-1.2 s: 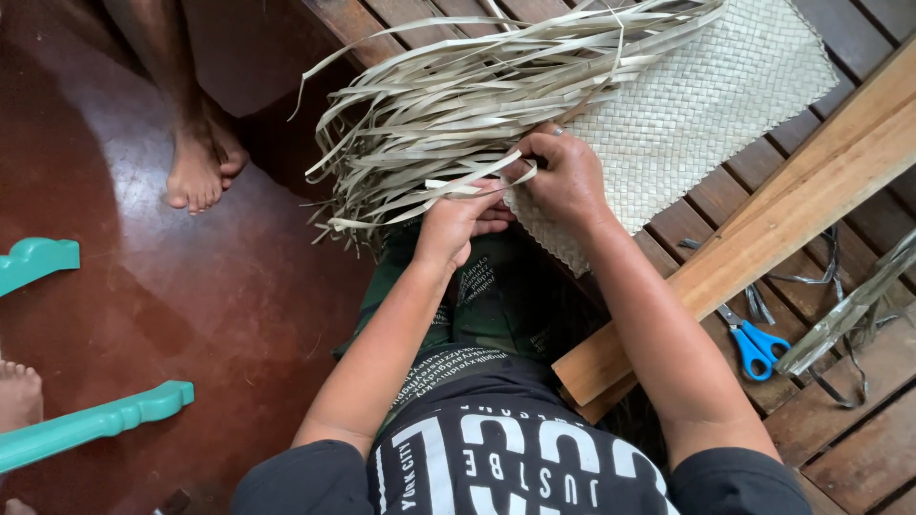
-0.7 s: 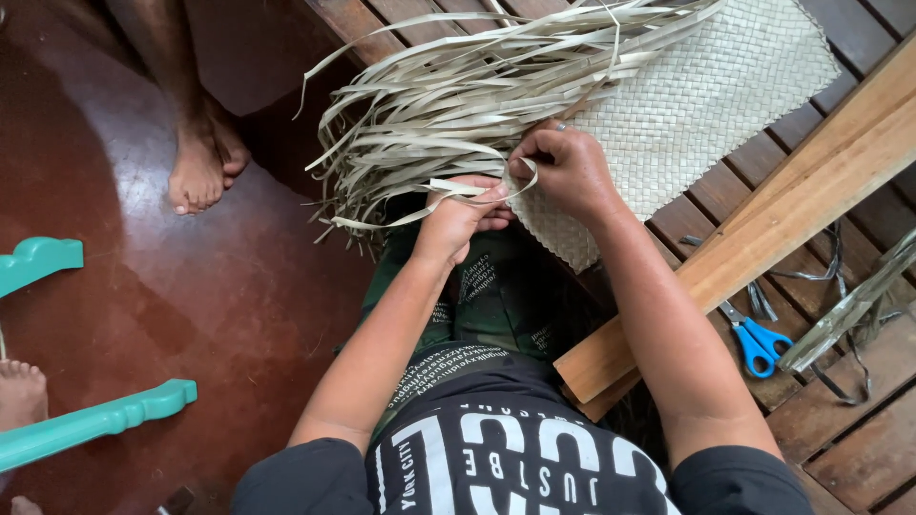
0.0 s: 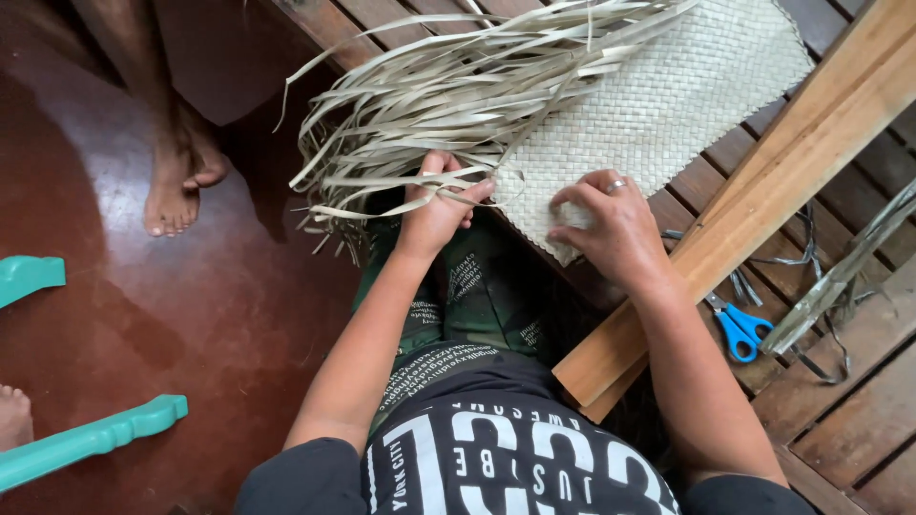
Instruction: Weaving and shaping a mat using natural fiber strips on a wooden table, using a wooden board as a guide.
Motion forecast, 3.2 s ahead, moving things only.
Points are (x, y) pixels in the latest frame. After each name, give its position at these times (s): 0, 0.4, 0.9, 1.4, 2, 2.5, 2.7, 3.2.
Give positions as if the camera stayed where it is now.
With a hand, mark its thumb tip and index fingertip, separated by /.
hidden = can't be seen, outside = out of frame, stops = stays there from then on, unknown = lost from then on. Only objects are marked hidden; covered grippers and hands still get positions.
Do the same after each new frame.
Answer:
single pale fiber strip: (444, 180) (442, 209) (467, 186) (468, 176) (471, 116) hidden hidden hidden
left hand: (490, 184)/(463, 177) (502, 202)/(467, 207) (510, 202)/(473, 186) (504, 206)/(471, 225) (502, 214)/(516, 197) (479, 215)/(509, 200) (486, 215)/(515, 197) (311, 105)/(343, 90)
right hand: (551, 239)/(557, 203) (551, 237)/(558, 199) (501, 162)/(498, 152) (502, 156)/(497, 145) (502, 123)/(496, 109) (564, 136)/(563, 139) (520, 181)/(516, 169) (522, 213)/(510, 170)

